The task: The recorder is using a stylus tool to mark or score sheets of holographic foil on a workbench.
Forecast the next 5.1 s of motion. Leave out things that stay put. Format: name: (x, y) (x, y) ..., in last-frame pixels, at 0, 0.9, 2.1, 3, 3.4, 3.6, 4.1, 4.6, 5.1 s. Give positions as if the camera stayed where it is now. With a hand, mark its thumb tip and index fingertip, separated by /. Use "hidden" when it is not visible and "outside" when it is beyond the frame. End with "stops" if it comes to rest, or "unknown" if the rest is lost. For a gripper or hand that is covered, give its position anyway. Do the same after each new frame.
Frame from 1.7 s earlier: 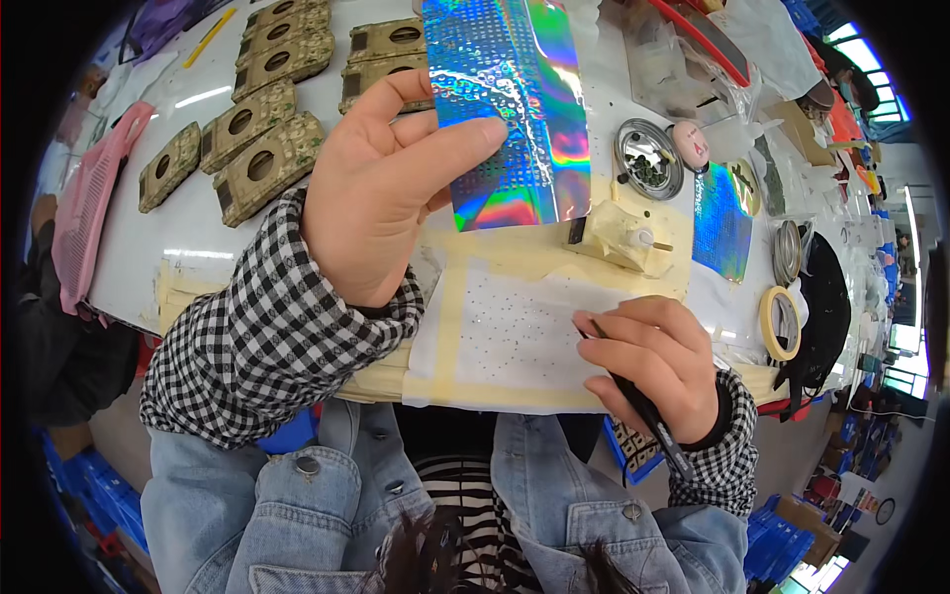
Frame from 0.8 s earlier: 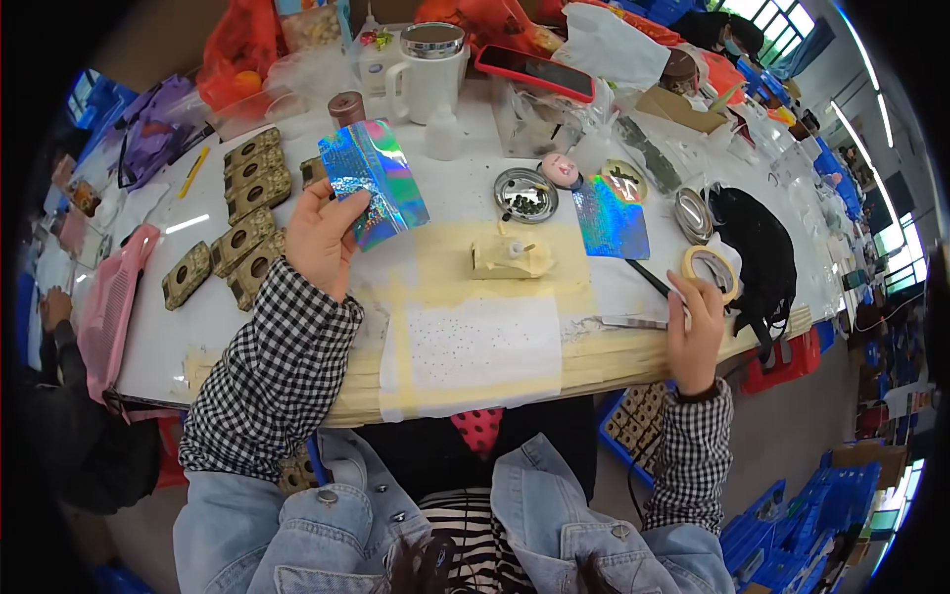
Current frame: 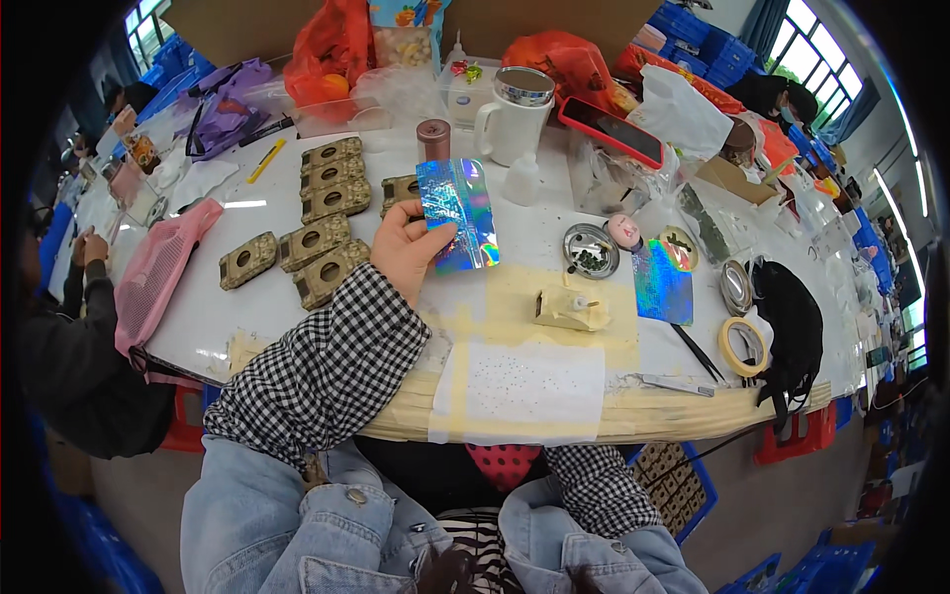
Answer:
holographic foil sheet: (459, 214) (485, 229) (494, 270) (505, 283) (501, 283) stops
black tweezers: (696, 350) (696, 350) (615, 343) (594, 363) (592, 362) (592, 362) (593, 364) (594, 361) (592, 369)
left hand: (451, 223)/(435, 208) (476, 243)/(479, 226) (492, 291)/(501, 266) (507, 315)/(500, 267) (506, 314)/(498, 264) (507, 315)/(499, 263) (509, 323)/(502, 266) stops
right hand: (518, 387)/(515, 377) (727, 370)/(727, 357) (626, 382)/(575, 340) (547, 362)/(542, 317) stops

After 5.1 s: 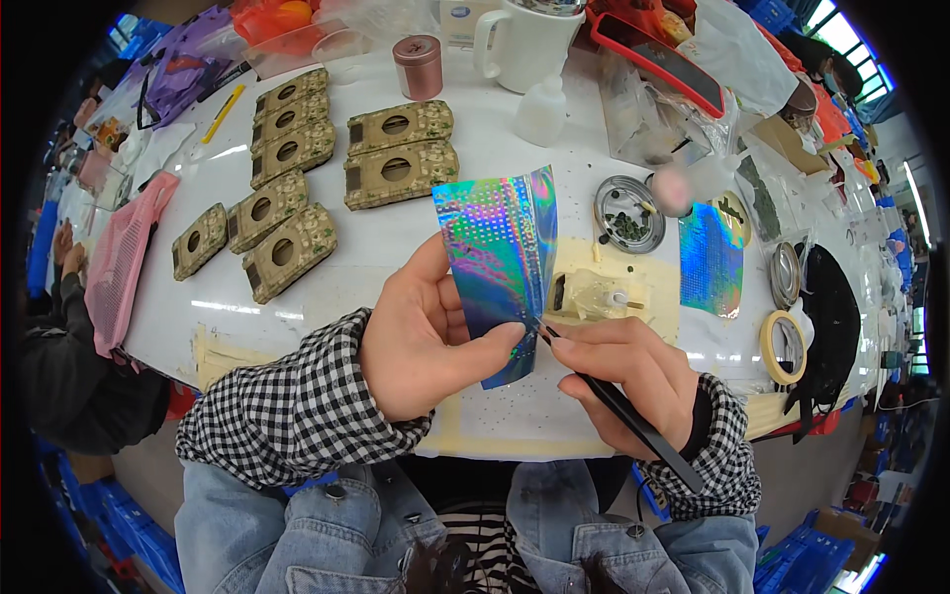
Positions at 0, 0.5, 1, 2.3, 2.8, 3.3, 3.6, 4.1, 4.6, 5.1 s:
holographic foil sheet: (499, 273) (498, 275) (504, 279) (511, 283) (504, 268) (458, 210) stops
black tweezers: (623, 410) (621, 413) (614, 426) (611, 435) (633, 419) (584, 434) (573, 435) (565, 442) (565, 441) (570, 448)
left hand: (518, 331)/(506, 239) (514, 330)/(508, 241) (515, 333)/(515, 246) (518, 334)/(518, 249) (512, 317)/(506, 238) (469, 250)/(451, 182) (477, 254)/(455, 180) (472, 245)/(456, 184) stops
right hand: (558, 381)/(564, 344) (558, 385)/(561, 346) (554, 395)/(561, 352) (553, 397)/(558, 362) (567, 396)/(572, 358) (546, 418)/(536, 387) (542, 417)/(526, 387) (551, 417)/(536, 401) (554, 421)/(538, 404) (552, 451)/(539, 415)

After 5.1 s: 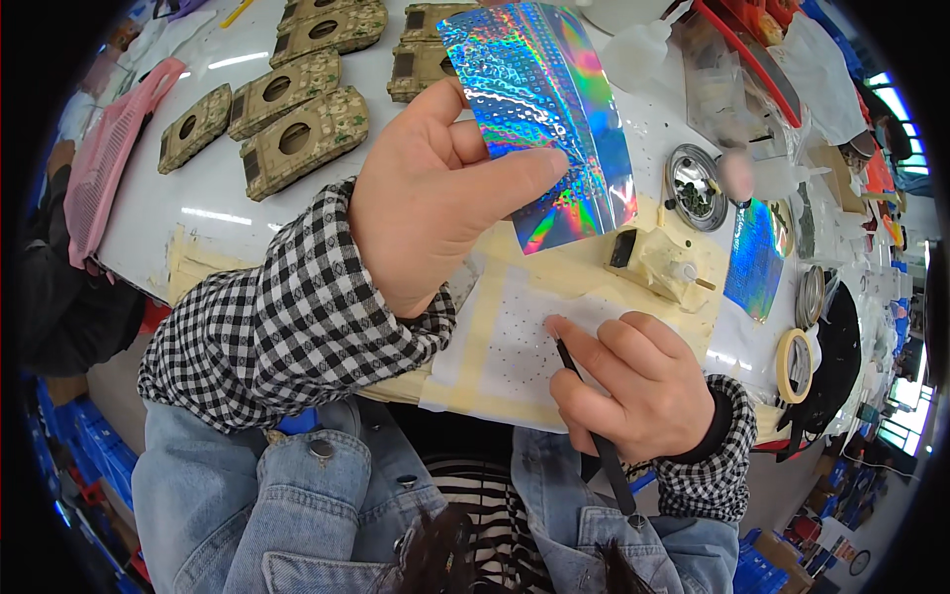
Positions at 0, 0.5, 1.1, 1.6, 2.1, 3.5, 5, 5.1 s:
holographic foil sheet: (543, 123) (542, 120) (548, 125) (585, 162) (606, 217) (605, 225) (600, 236) (597, 236)
black tweezers: (598, 426) (642, 430) (694, 442) (707, 405) (690, 424) (675, 418) (667, 427) (667, 428)
left hand: (559, 157)/(545, 95) (552, 153)/(560, 99) (555, 153)/(559, 97) (580, 220)/(598, 172) (585, 285)/(609, 230) (596, 296)/(609, 200) (598, 296)/(609, 211) (586, 302)/(610, 214)
right hand: (574, 425)/(573, 383) (594, 437)/(602, 365) (635, 502)/(660, 381) (630, 381)/(687, 321) (620, 379)/(652, 341) (611, 371)/(636, 334) (605, 374)/(630, 340) (605, 374)/(630, 340)

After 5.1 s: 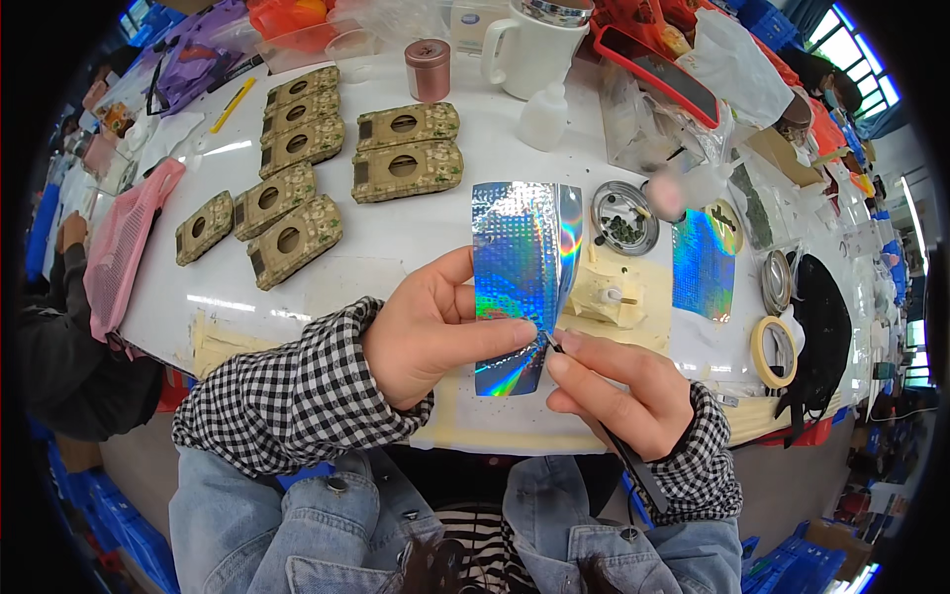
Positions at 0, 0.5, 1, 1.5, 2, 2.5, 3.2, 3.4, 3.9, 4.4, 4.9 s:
holographic foil sheet: (522, 284) (525, 287) (496, 234) (491, 225) (496, 229) (531, 277) (525, 276) (525, 275) (526, 286) stops
black tweezers: (612, 428) (610, 431) (624, 431) (586, 428) (625, 435) (602, 426) (606, 423) (608, 420) (601, 429) stops
left hand: (519, 336)/(535, 263) (525, 334)/(534, 267) (494, 271)/(501, 216) (495, 255)/(493, 201) (495, 261)/(492, 208) (523, 327)/(516, 258) (523, 332)/(517, 266) (524, 331)/(517, 267) (520, 341)/(520, 261) unknown
right hand: (553, 394)/(555, 358) (555, 396)/(558, 363) (566, 410)/(564, 378) (553, 401)/(550, 381) (573, 411)/(577, 374) (550, 394)/(556, 359) stops

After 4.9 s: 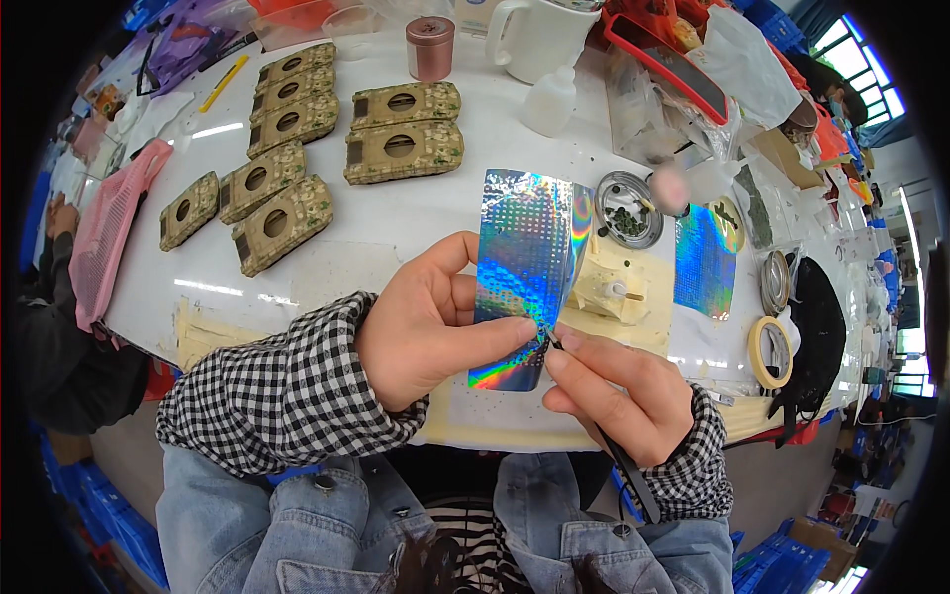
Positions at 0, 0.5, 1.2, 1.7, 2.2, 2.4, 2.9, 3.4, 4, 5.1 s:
holographic foil sheet: (528, 278) (521, 260) (490, 214) (486, 214) (514, 245) (529, 268) (529, 273) stops
black tweezers: (603, 431) (607, 432) (574, 421) (579, 425) (630, 427) (626, 417) (630, 408) (636, 407) (621, 418) (611, 434)
left hand: (519, 334)/(521, 252) (510, 301)/(507, 235) (486, 250)/(479, 197) (491, 244)/(473, 199) (509, 282)/(498, 222) (516, 315)/(512, 242) (521, 322)/(518, 255) (522, 323)/(518, 257) (519, 327)/(523, 257) (511, 315)/(519, 249)
right hand: (548, 393)/(558, 355) (548, 396)/(555, 361) (544, 387)/(537, 358) (559, 393)/(540, 362) (565, 403)/(584, 356) (563, 404)/(572, 353) (560, 397)/(564, 344) (562, 393)/(568, 340) (556, 392)/(565, 348) (554, 399)/(566, 358)

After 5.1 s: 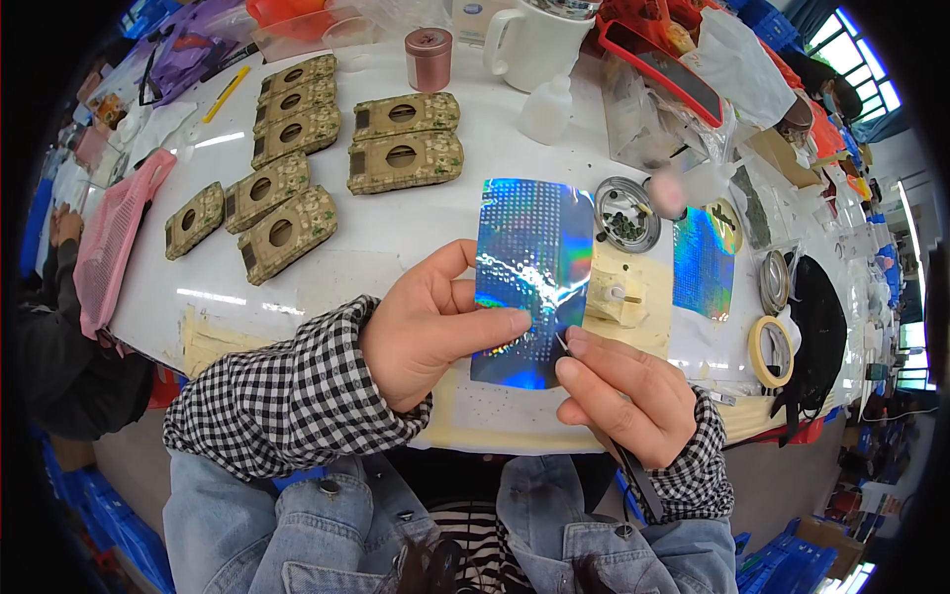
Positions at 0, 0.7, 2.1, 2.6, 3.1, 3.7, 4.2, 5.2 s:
holographic foil sheet: (531, 282) (494, 217) (533, 274) (531, 282) (531, 278) (527, 285) (526, 287) (492, 226)
black tweezers: (612, 434) (572, 425) (624, 415) (625, 417) (624, 417) (612, 426) (612, 430) (599, 435)
left hand: (513, 320)/(519, 256) (483, 247)/(487, 193) (522, 308)/(531, 258) (521, 334)/(523, 254) (527, 329)/(520, 258) (521, 335)/(528, 259) (522, 337)/(534, 262) (496, 257)/(491, 207)
right hand: (555, 401)/(566, 360) (542, 395)/(526, 360) (556, 394)/(573, 346) (555, 395)/(569, 351) (555, 391)/(569, 346) (551, 390)/(567, 348) (553, 396)/(566, 356) (548, 401)/(555, 370)

